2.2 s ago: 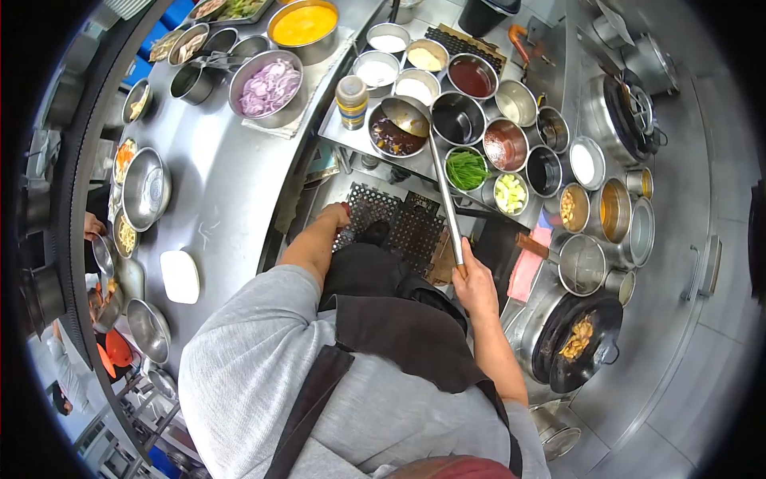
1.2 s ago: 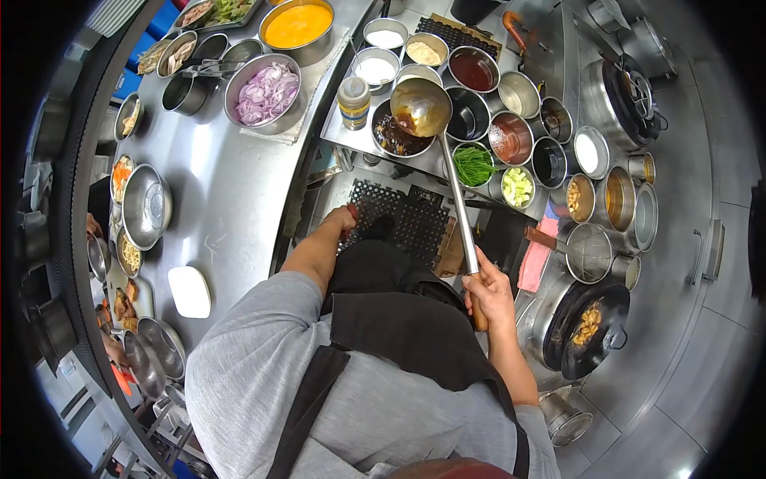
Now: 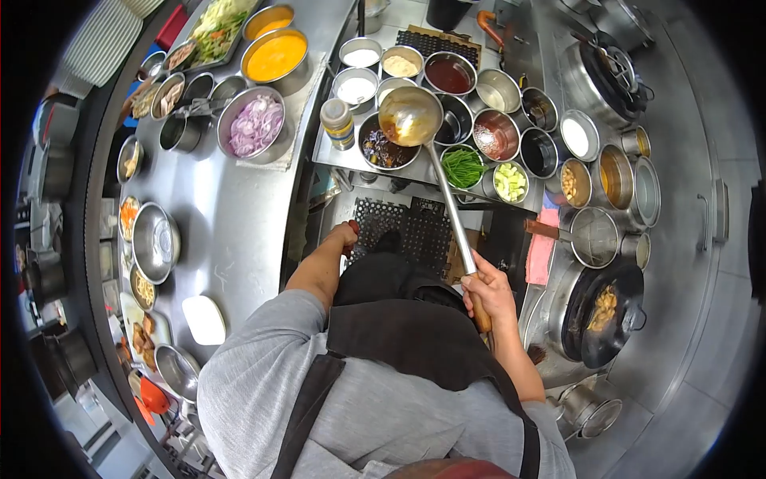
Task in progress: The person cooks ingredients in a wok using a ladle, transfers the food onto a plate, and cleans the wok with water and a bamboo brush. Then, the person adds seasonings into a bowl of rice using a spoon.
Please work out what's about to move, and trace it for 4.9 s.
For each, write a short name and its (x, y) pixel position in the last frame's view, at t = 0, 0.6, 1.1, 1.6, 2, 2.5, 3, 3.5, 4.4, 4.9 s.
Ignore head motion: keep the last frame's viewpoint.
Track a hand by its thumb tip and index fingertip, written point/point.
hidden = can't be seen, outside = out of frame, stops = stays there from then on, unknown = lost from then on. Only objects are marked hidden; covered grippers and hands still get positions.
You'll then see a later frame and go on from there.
long metal ladle with wooden handle: (446, 194) (539, 243) (622, 376) (618, 367) (619, 359) (588, 363) (587, 379) (582, 384) (597, 371) (610, 405)
black two-handled wok: (612, 314) (612, 314) (612, 314) (612, 314) (610, 318) (609, 319) (607, 322) (608, 322) (604, 322) (624, 333)
red cloth: (353, 228) (363, 228) (457, 252) (583, 311) (588, 310) (594, 317) (596, 312) (599, 314) (576, 313) (601, 327)
golden stir-fried food pieces: (603, 308) (603, 308) (603, 308) (603, 308) (603, 308) (598, 311) (617, 327) (613, 318) (627, 327) (636, 332)
left hand: (352, 239)/(349, 235) (366, 232)/(365, 231) (453, 261)/(450, 253) (591, 312)/(585, 313) (601, 307)/(593, 310) (597, 322)/(598, 320) (597, 318)/(598, 316) (599, 321)/(600, 319) (581, 319)/(585, 319) (600, 332)/(606, 329)
right hand: (465, 282)/(469, 250) (526, 335)/(520, 296) (573, 408)/(587, 398) (573, 400)/(588, 395) (567, 396)/(585, 392) (551, 419)/(563, 411) (545, 424)/(558, 419) (540, 429)/(555, 423) (551, 405)/(566, 400) (559, 409)/(575, 416)

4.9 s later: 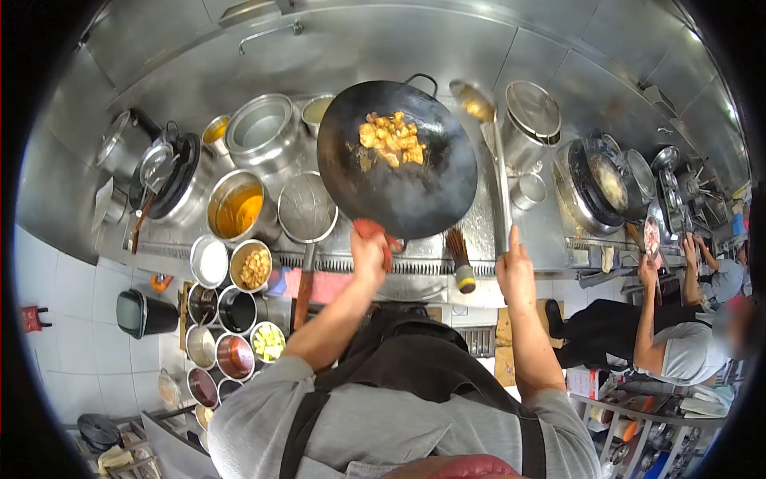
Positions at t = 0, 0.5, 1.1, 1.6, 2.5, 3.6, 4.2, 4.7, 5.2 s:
long metal ladle with wooden handle: (500, 162) (410, 238) (460, 330) (489, 437) outside outside outside outside outside
black two-handled wok: (396, 159) (384, 190) (417, 233) (478, 360) outside outside outside outside outside
red cloth: (376, 239) (352, 257) (327, 285) (372, 364) (491, 442) outside outside outside outside
golden stir-fried food pieces: (391, 138) (374, 188) (444, 246) (517, 382) outside outside stops
left hand: (383, 240)/(379, 228) (356, 255)/(358, 248) (330, 291)/(335, 275) (371, 373)/(386, 359) (486, 444)/(496, 444) outside outside outside outside
right hand: (503, 260)/(514, 228) (440, 282)/(432, 269) (456, 395)/(457, 362) outside/(470, 457) outside outside outside outside outside

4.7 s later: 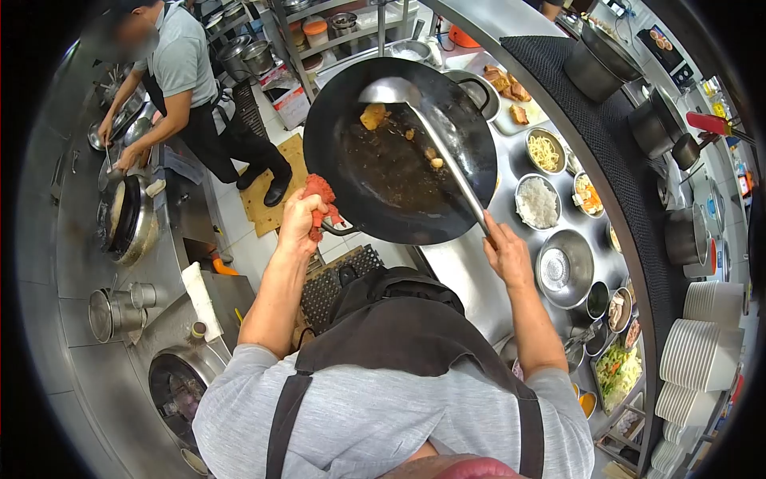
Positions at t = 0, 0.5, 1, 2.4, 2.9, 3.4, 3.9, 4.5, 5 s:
long metal ladle with wooden handle: (440, 150) (488, 175) (505, 206) (525, 201) (526, 220) (528, 236) (417, 187) (224, 286) (169, 354)
black two-handled wok: (400, 151) (391, 143) (394, 132) (382, 119) (383, 117) (363, 125) (328, 183) (199, 329) (186, 421)
red cloth: (320, 200) (319, 191) (325, 172) (308, 173) (313, 160) (290, 177) (261, 247) (211, 405) (217, 441)
left hand: (321, 206)/(322, 192) (324, 197)/(323, 182) (332, 178)/(331, 169) (323, 172)/(307, 150) (318, 161)/(302, 142) (294, 177)/(284, 157) (257, 251)/(252, 235) (203, 411)/(196, 404) (206, 446)/(205, 447)
right hand: (491, 245)/(490, 216) (524, 261)/(525, 234) (550, 279)/(545, 254) (556, 284)/(559, 260) (570, 301)/(569, 276) (527, 326)/(536, 307) (468, 287)/(472, 267) (309, 300)/(292, 287) (218, 334)/(208, 327)

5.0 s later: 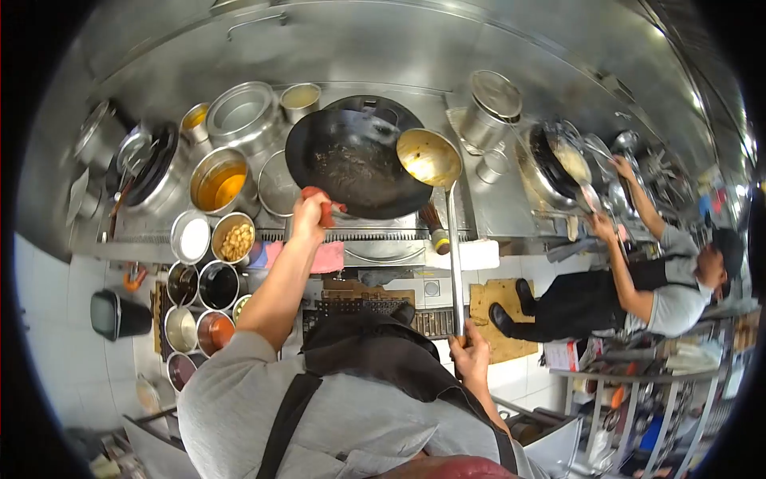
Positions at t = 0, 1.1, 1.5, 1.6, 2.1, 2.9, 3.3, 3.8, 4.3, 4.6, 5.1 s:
long metal ladle with wooden handle: (455, 239) (310, 83) (292, 73) (279, 76) (275, 91) (424, 128) (389, 163) (307, 125) (236, 112) (246, 100) (299, 89)
black two-handled wok: (358, 163) (369, 139) stops
red cloth: (321, 204) (316, 256) (335, 258) (333, 256) (308, 251) stops
left hand: (325, 201)/(323, 198) (323, 246)/(303, 233) (324, 256)/(301, 242) (320, 250)/(298, 241) (292, 242)/(280, 229) (391, 186)/(386, 185) (385, 197)/(376, 192) (298, 191)/(290, 176) (240, 132)/(239, 135) (241, 102)/(237, 106) (266, 104)/(284, 110)
right hand: (452, 340)/(460, 324) (338, 92)/(337, 91) (323, 90)/(321, 82) (308, 93)/(308, 86) (295, 95)/(295, 98) (450, 163)/(446, 150) (410, 198)/(408, 189) (424, 196)/(422, 189) (469, 245)/(471, 240) (473, 268)/(475, 264) (453, 301)/(454, 302)

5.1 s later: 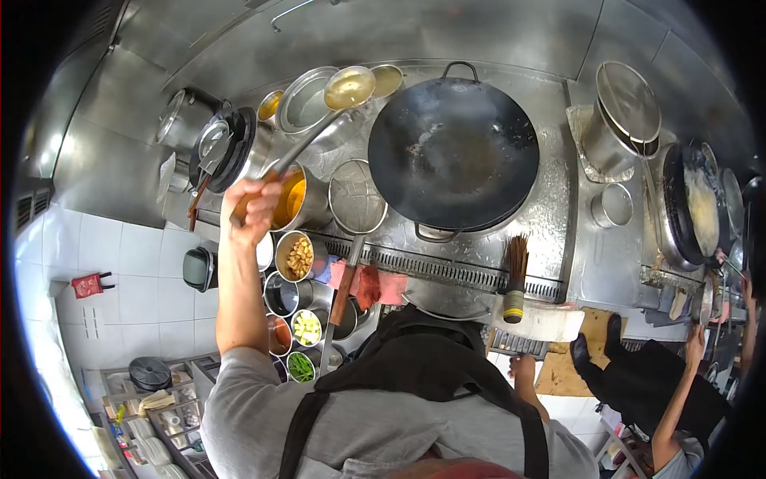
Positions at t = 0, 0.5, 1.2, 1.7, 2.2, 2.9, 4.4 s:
long metal ladle with wooden handle: (305, 141) (375, 172) (332, 152) (287, 129) (281, 136) (322, 182) (374, 206)
bamboo wok brush: (516, 279) (516, 279) (516, 279) (516, 279) (516, 279) (515, 272) (458, 134)
left hand: (256, 184)/(289, 176) (339, 244)/(345, 221) (306, 234)/(307, 201) (286, 150)/(284, 155) (269, 139)/(267, 143) (295, 224)/(313, 209) (327, 244)/(336, 236)
right hand: (514, 358)/(515, 357) (500, 310)/(504, 308) (501, 329)/(503, 328) (408, 418)/(402, 418) (446, 300)/(443, 290) (503, 305)/(527, 283) (472, 158)/(466, 140)

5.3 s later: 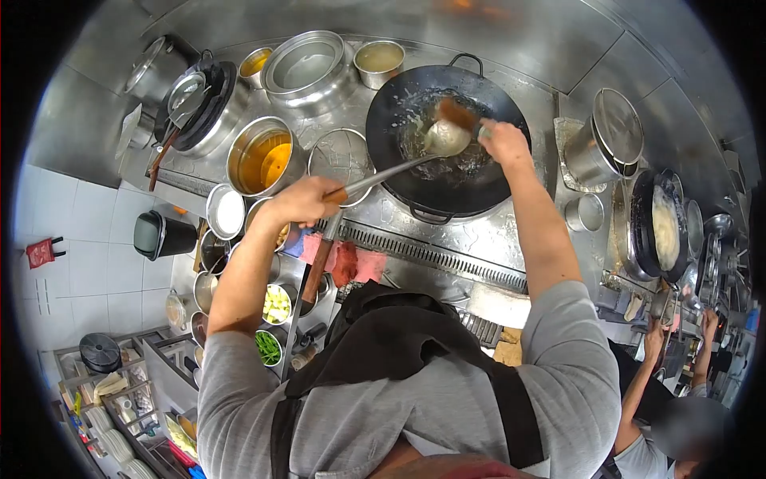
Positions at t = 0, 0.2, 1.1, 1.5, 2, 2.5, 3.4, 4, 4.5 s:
long metal ladle with wooden handle: (385, 174) (383, 180) (385, 193) (383, 188) (382, 192) (376, 192) (526, 197) (516, 262) (516, 262)
bamboo wok brush: (466, 120) (478, 141) (499, 140) (468, 123) (475, 152) (503, 148) (563, 310) (514, 217) (419, 118)
left hand: (334, 211)/(342, 199) (321, 219)/(335, 222) (345, 239)/(356, 255) (349, 234)/(349, 226) (329, 244)/(338, 248) (345, 258)/(350, 259) (496, 245)/(499, 217) (477, 287)/(479, 268) (351, 266)/(334, 249)
right hand: (487, 141)/(482, 130) (499, 149)/(501, 133) (509, 160)/(515, 147) (483, 154)/(488, 136) (494, 161)/(498, 145) (515, 166)/(521, 153) (568, 336)/(572, 324) (534, 258)/(544, 233) (441, 132)/(446, 117)

